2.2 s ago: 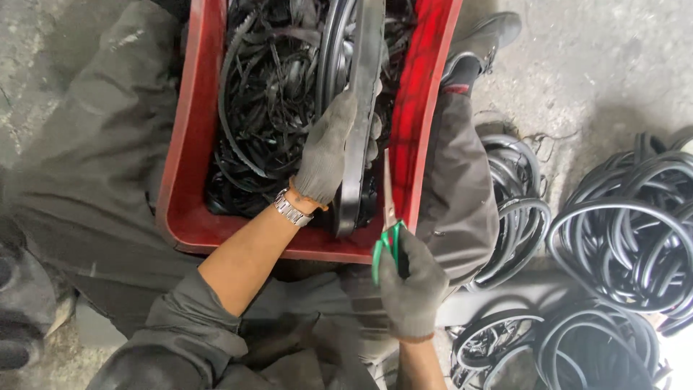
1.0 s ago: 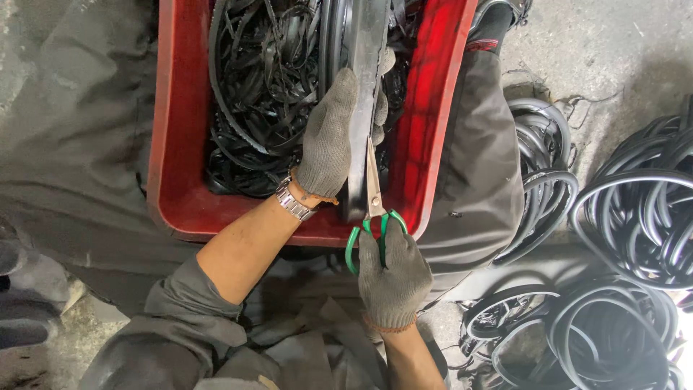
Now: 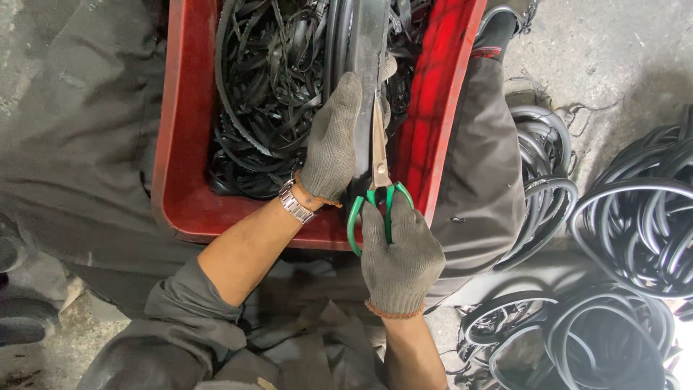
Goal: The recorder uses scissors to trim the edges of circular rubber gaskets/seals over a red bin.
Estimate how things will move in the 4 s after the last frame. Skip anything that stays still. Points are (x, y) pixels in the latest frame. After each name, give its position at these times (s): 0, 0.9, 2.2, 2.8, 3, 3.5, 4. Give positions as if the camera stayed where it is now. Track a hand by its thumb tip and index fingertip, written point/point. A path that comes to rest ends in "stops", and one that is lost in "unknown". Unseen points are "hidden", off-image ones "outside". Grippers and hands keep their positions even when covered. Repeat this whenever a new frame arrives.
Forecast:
green-handled scissors: (381, 177) (422, 128) (385, 196) (388, 180) (390, 172) (399, 143) (432, 88)
black rubber ring gasket: (366, 78) (383, 84) (387, 69) (384, 67) (384, 67) (385, 62) (391, 65)
left hand: (349, 83)/(388, 75) (350, 24)/(377, 25) (372, 40)/(415, 47) (369, 58)/(400, 65) (370, 55)/(404, 63) (369, 70)/(390, 66) (374, 88)/(389, 76)
right hand: (372, 204)/(393, 186) (423, 168)/(435, 149) (371, 222)/(395, 209) (374, 205)/(400, 196) (375, 197)/(400, 188) (383, 173)/(412, 159) (419, 116)/(437, 123)

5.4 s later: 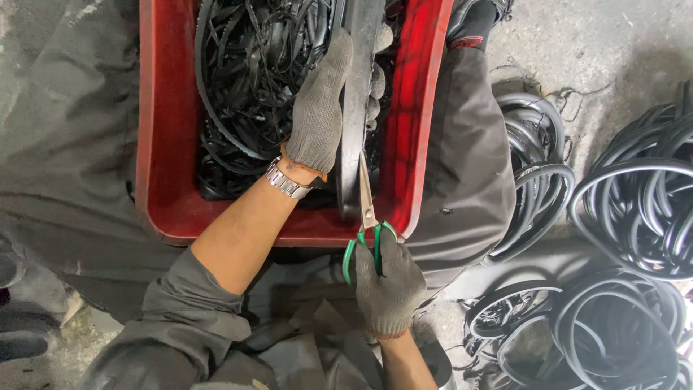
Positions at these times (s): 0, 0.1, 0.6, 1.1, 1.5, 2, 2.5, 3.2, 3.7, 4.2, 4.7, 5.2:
green-handled scissors: (368, 217) (367, 215) (368, 203) (366, 207) (364, 195) (372, 174) (383, 138) (408, 82) (399, 185) (408, 211) (372, 223) (372, 218)
black rubber ring gasket: (356, 81) (355, 84) (355, 87) (350, 88) (346, 88) (359, 78) (363, 79) (374, 78) (391, 28) (353, 46) (356, 72) (354, 79)
left hand: (342, 35)/(387, 46) (340, 32)/(386, 46) (340, 51)/(372, 75) (334, 35)/(378, 55) (329, 47)/(373, 57) (341, 78)/(367, 87) (353, 86)/(361, 67) (348, 26)/(359, 5) outside (327, 11)/(386, 49) (330, 73)/(386, 86) (329, 83)/(381, 94)
right hand: (361, 244)/(383, 225) (358, 239)/(383, 223) (358, 226)/(377, 217) (356, 228)/(377, 220) (353, 217)/(377, 208) (361, 199)/(386, 185) (372, 166)/(390, 158) (408, 113)/(421, 103) (399, 218)/(398, 196) (401, 238)/(401, 218) (367, 250)/(387, 229) (366, 244)/(388, 228)

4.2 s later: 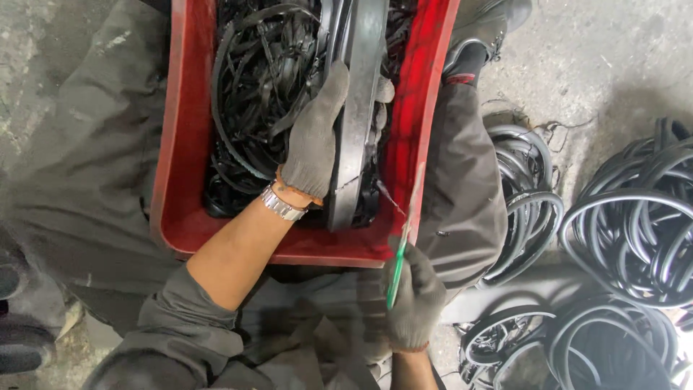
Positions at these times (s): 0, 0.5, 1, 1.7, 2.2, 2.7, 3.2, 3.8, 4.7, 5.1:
green-handled scissors: (405, 235) (371, 246) (372, 242) (374, 227) (377, 232) (375, 223) (382, 200) (395, 176) (372, 222) (369, 203)
black rubber ring gasket: (358, 92) (360, 112) (358, 118) (362, 120) (362, 119) (362, 121) (366, 119) (370, 114) (366, 92) (357, 99)
left hand: (337, 65)/(386, 95) (337, 113)/(385, 124) (336, 121)/(381, 130) (348, 133)/(379, 134) (343, 130)/(381, 133) (347, 145)/(356, 128) (351, 135)/(385, 142) (357, 114)/(382, 133) (346, 60)/(384, 74) (337, 59)/(379, 68)
right hand: (399, 261)/(398, 242) (366, 271)/(385, 252) (365, 266)/(387, 251) (362, 248)/(385, 238) (371, 255)/(391, 238) (364, 246)/(383, 239) (372, 223)/(390, 211) (389, 202)/(405, 188) (361, 245)/(385, 229) (355, 223)/(383, 210)

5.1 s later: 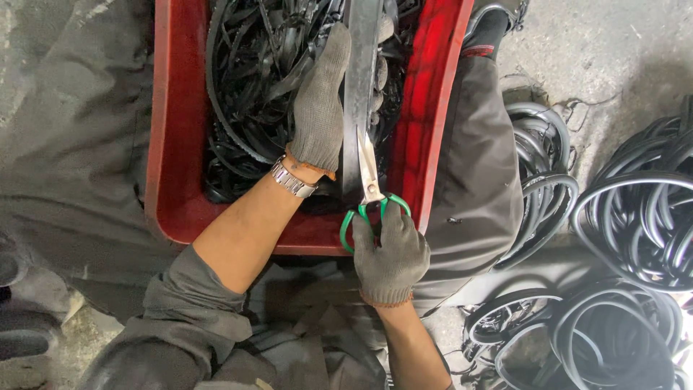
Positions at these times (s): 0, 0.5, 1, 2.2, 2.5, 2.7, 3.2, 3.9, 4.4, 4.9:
green-handled scissors: (371, 192) (376, 210) (380, 205) (381, 198) (381, 186) (385, 178) (398, 147) (391, 184) (384, 199) (370, 201)
black rubber ring gasket: (360, 76) (358, 79) (368, 80) (372, 82) (371, 81) (373, 80) (377, 76) (379, 70) (368, 67) (358, 76)
left hand: (337, 27)/(385, 38) (337, 35)/(379, 48) (350, 53)/(390, 49) (357, 79)/(369, 56) (356, 85)/(366, 63) (361, 78)/(382, 69) (366, 78)/(398, 78) outside (353, 20)/(382, 31) (339, 23)/(373, 36)
right hand: (356, 213)/(387, 199) (367, 234)/(386, 220) (367, 229)/(388, 219) (368, 219)/(389, 212) (367, 208)/(387, 201) (371, 201)/(390, 193) (385, 174)/(404, 162) (390, 205)/(397, 187) (376, 228)/(396, 201) (354, 226)/(381, 215)

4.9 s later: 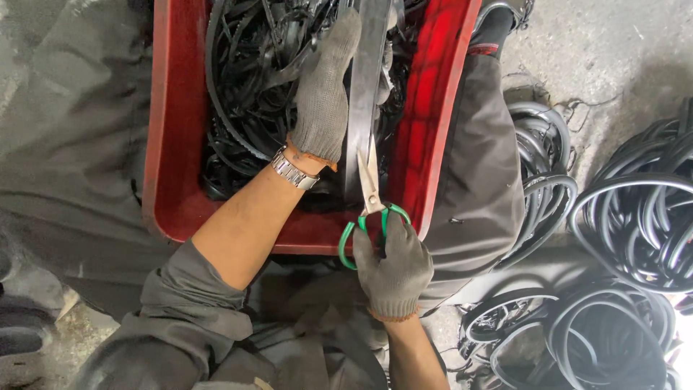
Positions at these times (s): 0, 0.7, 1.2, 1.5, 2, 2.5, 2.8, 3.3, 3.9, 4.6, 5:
green-handled scissors: (372, 203) (374, 173) (376, 197) (381, 184) (387, 159) (397, 123) (403, 99) (412, 58) (417, 28) (436, 202) (389, 193)
black rubber ring gasket: (365, 76) (362, 78) (367, 76) (372, 76) (375, 75) (376, 73) (376, 74) (378, 70) (380, 64) (446, 65) (393, 67)
left hand: (348, 22)/(380, 36) (342, 30)/(373, 33) (351, 35)/(376, 39) (354, 48)/(380, 46) (362, 59)/(385, 42) (363, 63)/(376, 42) (361, 60)/(369, 43) (364, 67)/(377, 52) (363, 64)/(380, 68) outside outside/(423, 34)
right hand: (356, 228)/(384, 217) (367, 201)/(385, 181) (369, 221)/(387, 204) (367, 209)/(389, 198) (375, 187)/(395, 170) (383, 149)/(398, 147) (391, 123)/(410, 138) (400, 82)/(422, 104) (408, 49)/(429, 76) (423, 228)/(446, 197) (378, 218)/(392, 210)

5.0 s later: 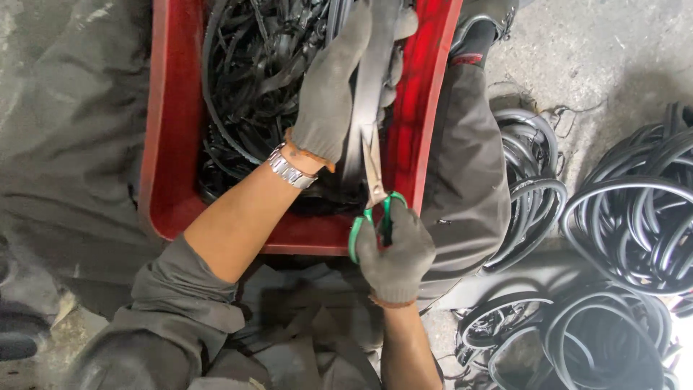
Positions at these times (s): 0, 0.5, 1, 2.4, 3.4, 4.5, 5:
green-handled scissors: (377, 193) (367, 172) (373, 139) (382, 135) (584, 241) (492, 154) (454, 167)
black rubber ring gasket: (372, 70) (357, 73) (360, 72) (323, 61) (431, 95) (363, 180) (390, 171)
left hand: (351, 2)/(400, 40) (338, 41)/(367, 55) (346, 48)/(383, 50) (340, 66)/(364, 79) (147, 125)/(124, 79) (289, 144)/(290, 104) (388, 225)/(384, 215)
right hand: (367, 217)/(381, 209) (348, 194)/(376, 191) (356, 161)/(377, 160) (366, 156)/(368, 154) (523, 233)/(551, 208) (439, 179)/(434, 155) (408, 189)/(405, 169)

